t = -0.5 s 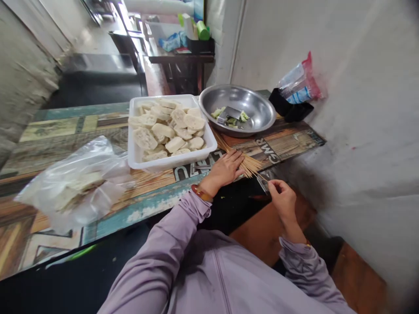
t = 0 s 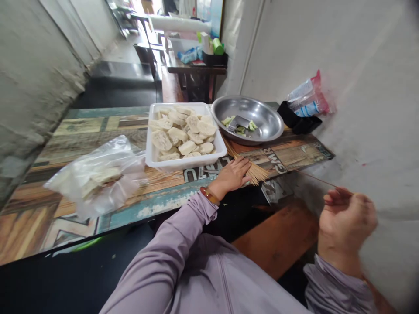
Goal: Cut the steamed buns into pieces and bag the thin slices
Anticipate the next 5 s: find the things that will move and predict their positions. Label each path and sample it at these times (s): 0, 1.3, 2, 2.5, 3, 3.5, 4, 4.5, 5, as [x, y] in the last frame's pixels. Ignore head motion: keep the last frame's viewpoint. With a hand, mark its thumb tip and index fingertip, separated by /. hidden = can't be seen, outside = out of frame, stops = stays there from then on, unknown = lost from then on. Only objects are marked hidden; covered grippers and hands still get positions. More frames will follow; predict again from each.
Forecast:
thin bamboo skewer: [321, 181] [198, 184] hidden hidden [213, 201] [195, 197] [196, 179] [186, 171] [187, 172]
oval steamed bun slice: hidden hidden hidden hidden [175, 140] [166, 138] [171, 130] [166, 132] [164, 132]
left hand: [252, 178]/[252, 165] [205, 201]/[201, 210] [200, 135]/[202, 127] [201, 135]/[202, 132] [182, 140]/[177, 132] [168, 135]/[163, 128] [166, 125]/[170, 122] [161, 128]/[165, 124] [159, 127]/[164, 124]
right hand: [352, 193]/[344, 194] [201, 185]/[199, 185] [214, 140]/[213, 142] [214, 140]/[212, 142] [203, 169]/[198, 167] [182, 173]/[174, 162] [186, 157]/[178, 145] [181, 159]/[172, 147] [182, 159]/[173, 148]

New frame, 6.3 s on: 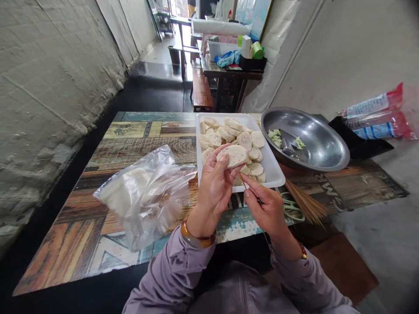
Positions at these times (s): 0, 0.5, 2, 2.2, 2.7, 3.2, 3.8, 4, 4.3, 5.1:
thin bamboo skewer: [255, 211] [256, 211] [257, 201] [258, 202] [258, 201] [253, 196] [260, 207] [264, 216] [265, 216] [281, 217]
oval steamed bun slice: [232, 156] [236, 157] [248, 174] [249, 174] [249, 174] [245, 172] [254, 178] [258, 176] [257, 177] [276, 175]
left hand: [232, 152]/[229, 147] [236, 154]/[232, 147] [247, 166]/[253, 161] [249, 167]/[254, 163] [250, 168]/[254, 165] [243, 163]/[248, 160] [256, 173]/[260, 167] [233, 160]/[233, 148] [223, 150]/[223, 143] [243, 167]/[235, 164]
right hand: [246, 191]/[236, 176] [246, 188]/[237, 172] [252, 191]/[247, 191] [253, 190]/[248, 190] [253, 186]/[251, 195] [252, 194]/[246, 193] [254, 193]/[251, 199] [258, 190]/[255, 195] [258, 190]/[253, 192] [278, 187]/[267, 185]

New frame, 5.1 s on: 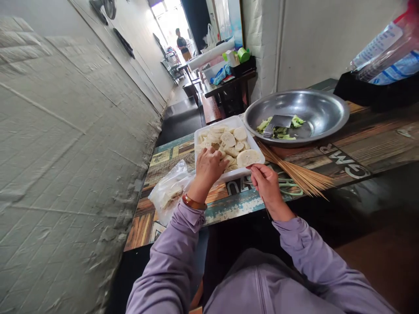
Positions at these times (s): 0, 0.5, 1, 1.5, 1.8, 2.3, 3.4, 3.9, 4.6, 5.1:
thin bamboo skewer: [261, 192] [260, 191] [256, 192] [250, 191] [249, 192] [249, 191] [247, 184] [245, 184] stops
oval steamed bun slice: [250, 159] [247, 158] [243, 162] [235, 168] [234, 169] [233, 169] [236, 167] [235, 171] stops
oval steamed bun slice: hidden hidden [219, 151] [219, 151] [219, 150] [219, 151] [228, 155] [226, 157] [222, 159] [224, 161]
left hand: [227, 160]/[222, 159] [228, 165]/[228, 160] [224, 147]/[222, 147] [220, 147]/[220, 146] [218, 146]/[218, 147] [219, 147]/[218, 146] [228, 154]/[227, 150] [221, 152]/[225, 149] [223, 157]/[222, 153] [226, 159]/[227, 156]
right hand: [251, 168]/[247, 169] [250, 169]/[245, 170] [246, 172]/[242, 175] [240, 177]/[236, 180] [239, 178]/[234, 180] [240, 178]/[235, 179] [241, 176]/[239, 182] [239, 179]/[237, 183] stops

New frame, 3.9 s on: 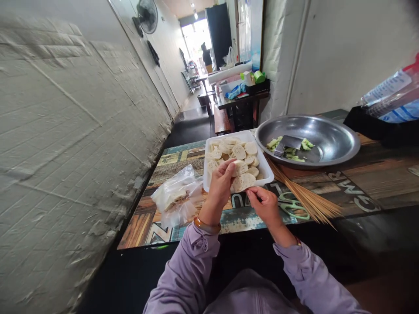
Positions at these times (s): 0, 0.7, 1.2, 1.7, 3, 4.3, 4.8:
oval steamed bun slice: [244, 182] [241, 182] [243, 184] [244, 185] [241, 187] [244, 185] [254, 179]
oval steamed bun slice: [238, 167] [233, 169] [236, 171] [236, 172] [232, 173] [237, 173] [250, 166]
left hand: [235, 163]/[238, 160] [235, 167]/[235, 164] [238, 169]/[238, 166] [240, 170]/[240, 167] [232, 167]/[232, 164] [237, 169]/[239, 168] [214, 161]/[216, 160]

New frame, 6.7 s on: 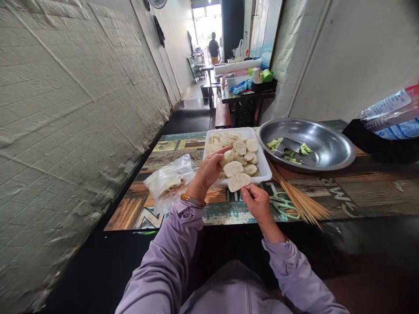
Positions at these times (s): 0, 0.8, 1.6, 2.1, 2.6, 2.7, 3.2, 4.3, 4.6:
left hand: [226, 154]/[230, 149] [228, 155]/[225, 146] [230, 158]/[227, 147] [232, 160]/[231, 151] [230, 155]/[235, 153] [232, 156]/[236, 156] [226, 152]/[230, 155] [233, 156]/[238, 155] [232, 154]/[228, 141]

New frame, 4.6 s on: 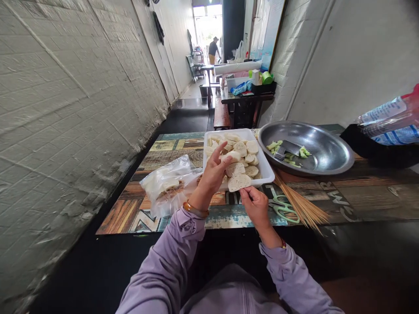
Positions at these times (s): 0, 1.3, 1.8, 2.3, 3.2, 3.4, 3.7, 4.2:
thin bamboo skewer: [243, 193] [241, 191] [242, 192] [243, 192] [243, 208] [228, 217] [204, 235] [197, 211]
oval steamed bun slice: [239, 182] [237, 181] [238, 183] [239, 182] [239, 194] [223, 205] [197, 220] [189, 201]
oval steamed bun slice: [236, 170] [232, 169] [235, 170] [235, 170] [232, 179] [214, 189] [186, 208] [181, 191]
oval steamed bun slice: [231, 157] [228, 157] [231, 159] [230, 159] [226, 168] [206, 177] [177, 200] [172, 187]
left hand: [234, 157]/[229, 143] [231, 156]/[232, 153] [233, 159]/[236, 155] [221, 149]/[231, 150] [189, 173]/[189, 164] [167, 183]/[155, 166] [166, 187]/[168, 183] [160, 182]/[161, 183]
right hand: [241, 189]/[240, 198] [241, 191]/[236, 194] [241, 190]/[239, 198] [241, 189]/[240, 198] [244, 213]/[241, 208] [228, 224]/[226, 220] [204, 234]/[205, 236] [190, 213]/[195, 215]

